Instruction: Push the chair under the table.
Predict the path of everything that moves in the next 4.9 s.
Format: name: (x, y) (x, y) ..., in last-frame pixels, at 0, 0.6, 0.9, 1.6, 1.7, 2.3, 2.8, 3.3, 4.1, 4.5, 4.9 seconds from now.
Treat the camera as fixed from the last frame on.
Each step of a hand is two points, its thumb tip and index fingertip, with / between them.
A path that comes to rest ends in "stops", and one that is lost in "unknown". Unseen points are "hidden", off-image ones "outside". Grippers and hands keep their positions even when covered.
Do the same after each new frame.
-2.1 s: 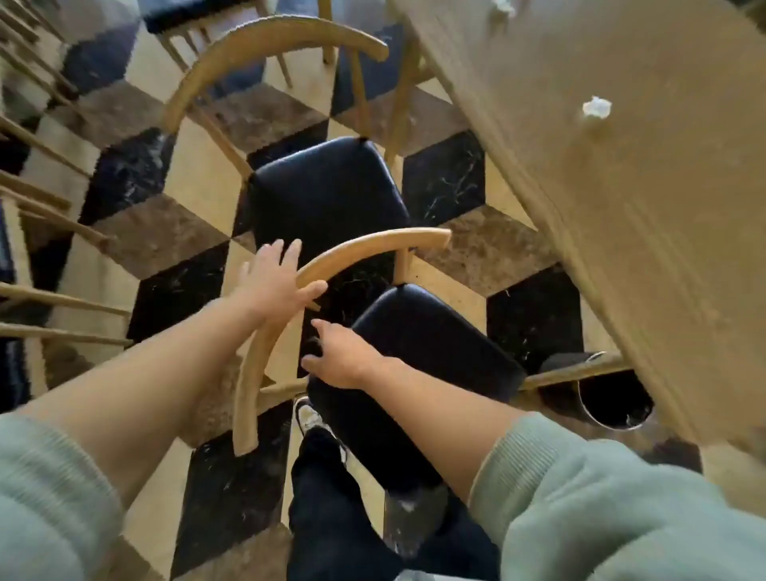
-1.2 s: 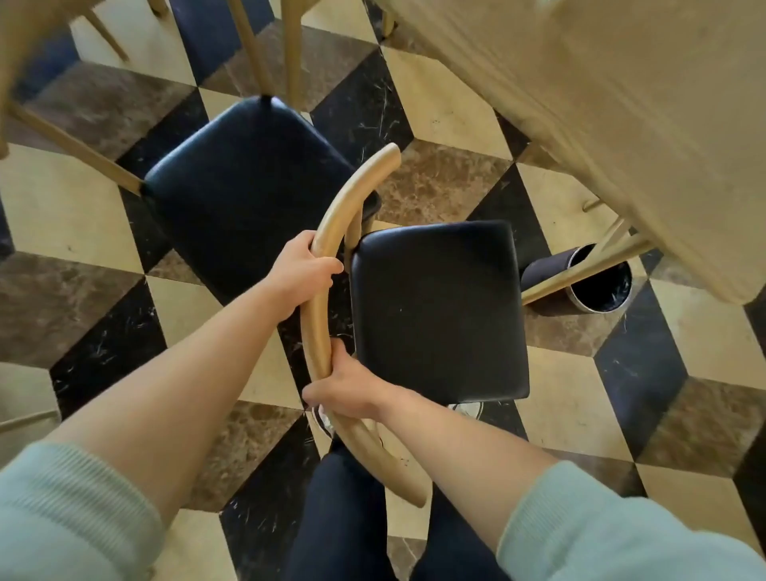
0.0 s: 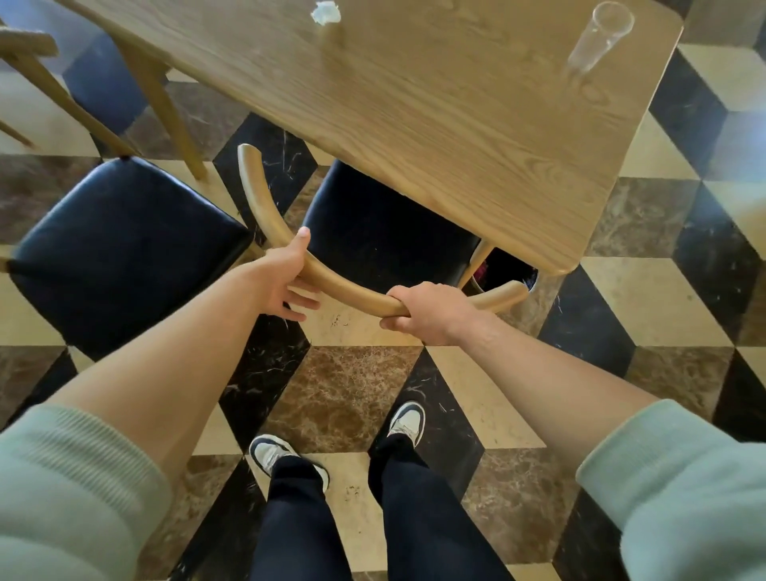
wooden chair with black seat: (377, 246) (381, 224) (381, 224) (381, 224) (381, 224) (381, 224) (381, 224) (381, 224) hidden hidden hidden
wooden chair with black seat: (120, 240) (120, 240) (120, 240) (145, 246) (145, 231) (182, 180) (246, 161) (267, 169) (230, 146) stops
left hand: (309, 231)/(300, 263) outside/(24, 293) outside outside outside outside outside (14, 65)/(25, 82) outside outside outside
right hand: (382, 320)/(392, 309) (134, 275)/(141, 261) outside outside outside outside (91, 153)/(90, 134) (145, 149)/(149, 130) outside outside outside

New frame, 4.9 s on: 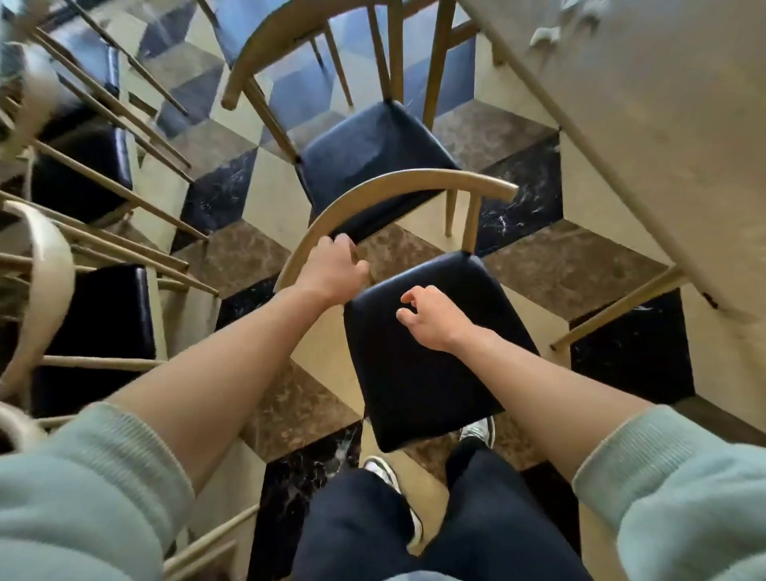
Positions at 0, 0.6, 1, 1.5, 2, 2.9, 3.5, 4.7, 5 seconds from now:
wooden chair with black seat: (425, 323) (441, 331) (443, 283) (492, 224) (522, 228) (538, 200) stops
wooden chair with black seat: (365, 150) (365, 150) (365, 150) (365, 150) (365, 150) (365, 150) (359, 153) (450, 124) (463, 114)
left hand: (363, 260)/(350, 243) (426, 174)/(420, 174) (391, 133)/(382, 138) (422, 123)/(406, 139) (471, 159)/(458, 173) (326, 44)/(320, 78) outside (378, 0)/(371, 26) outside/(349, 16)
right hand: (398, 310)/(403, 298) (324, 209)/(334, 217) (310, 198)/(318, 207) (415, 212)/(421, 199) (492, 237)/(504, 236) (382, 79)/(382, 80) (233, 20)/(274, 58) (417, 77)/(416, 66) (370, 30)/(385, 17)

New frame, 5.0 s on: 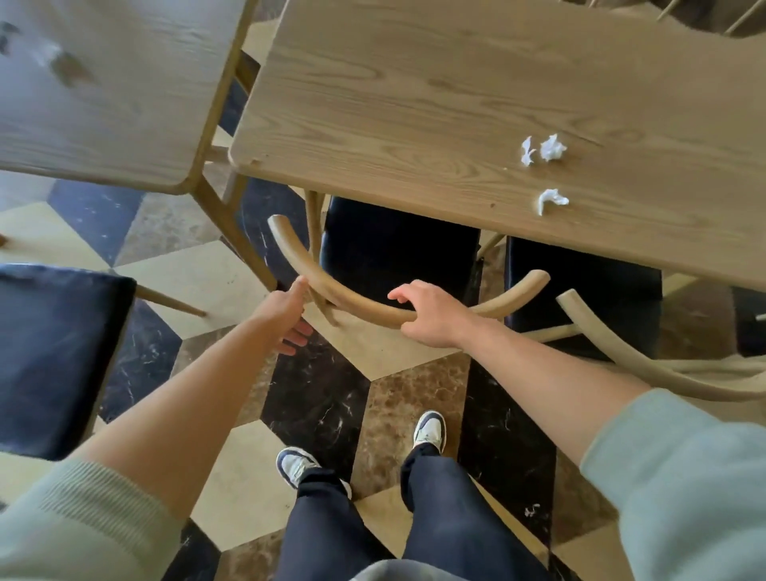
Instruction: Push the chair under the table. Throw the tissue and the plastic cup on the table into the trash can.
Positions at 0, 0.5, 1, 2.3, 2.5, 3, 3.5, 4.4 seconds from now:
wooden chair with black seat: (54, 353) (54, 353) (54, 353) outside outside outside outside hidden
left hand: (304, 277)/(307, 314) outside outside outside outside outside outside outside
right hand: (406, 329)/(389, 296) (69, 337)/(75, 331) outside outside outside outside/(11, 276) outside outside

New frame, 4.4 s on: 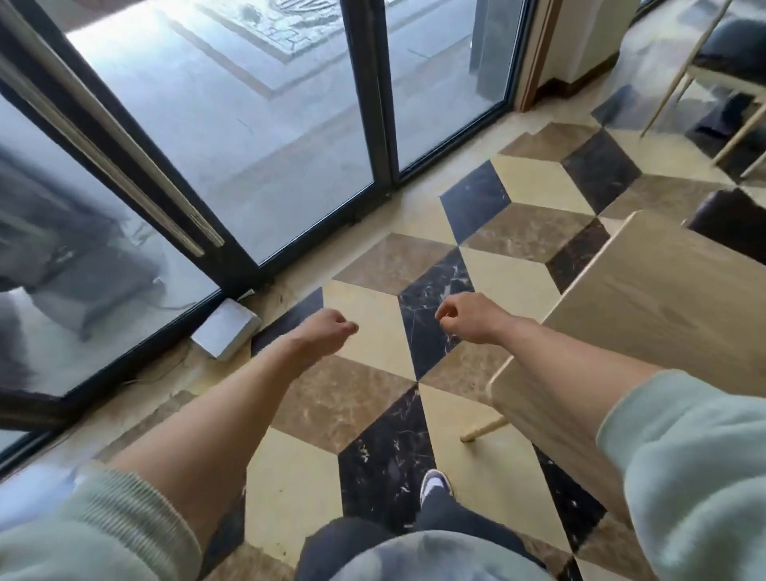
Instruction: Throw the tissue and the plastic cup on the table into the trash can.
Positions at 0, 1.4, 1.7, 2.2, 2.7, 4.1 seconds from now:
wooden chair with black seat: (730, 222) (730, 222) (730, 222) (730, 222) (730, 222) outside
left hand: (354, 327)/(345, 345) outside/(722, 5) outside outside outside outside
right hand: (445, 321)/(444, 330) outside outside outside outside outside

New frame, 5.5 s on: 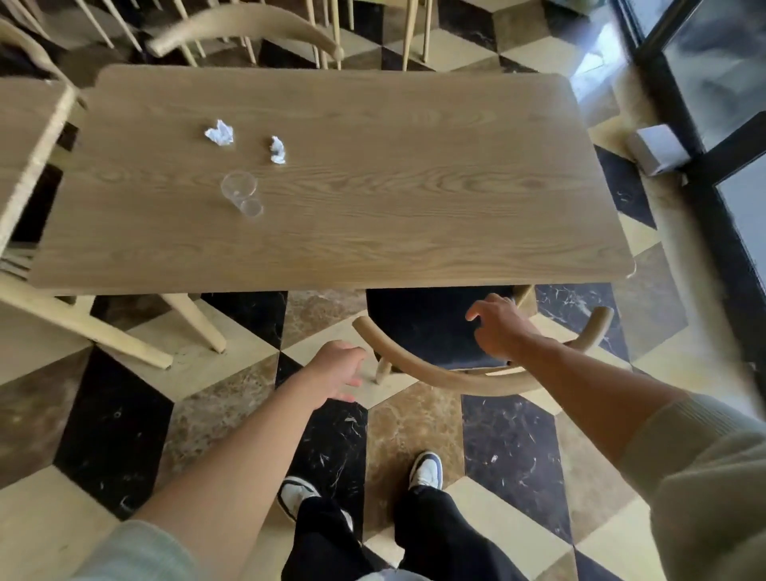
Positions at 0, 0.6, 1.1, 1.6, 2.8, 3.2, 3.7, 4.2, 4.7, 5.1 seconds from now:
clear plastic cup: (242, 194) (242, 194) (253, 184) (178, 156) outside outside outside outside outside outside
crumpled white tissue wad: (219, 133) (219, 133) (219, 133) (219, 133) outside outside outside outside outside hidden
left hand: (365, 353)/(362, 353) (150, 265)/(151, 269) (267, 193)/(257, 173) (192, 157)/(173, 153) outside outside outside outside outside outside
right hand: (487, 330)/(469, 319) (278, 227)/(275, 216) (284, 172)/(279, 153) (179, 144)/(174, 140) outside outside outside outside outside outside

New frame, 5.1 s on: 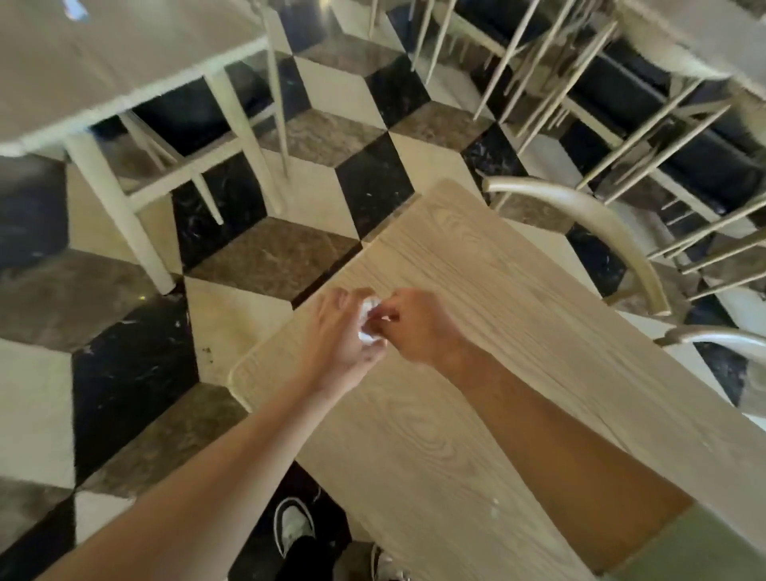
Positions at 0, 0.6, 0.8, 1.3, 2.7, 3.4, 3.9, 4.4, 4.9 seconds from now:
clear plastic cup: (369, 321) outside outside outside outside outside outside outside outside
curled white tissue: (370, 314) outside outside outside outside hidden hidden hidden hidden
left hand: (381, 346)/(372, 297) (13, 243)/outside outside outside outside outside outside outside outside
right hand: (365, 321)/(361, 320) outside outside outside outside outside outside outside outside

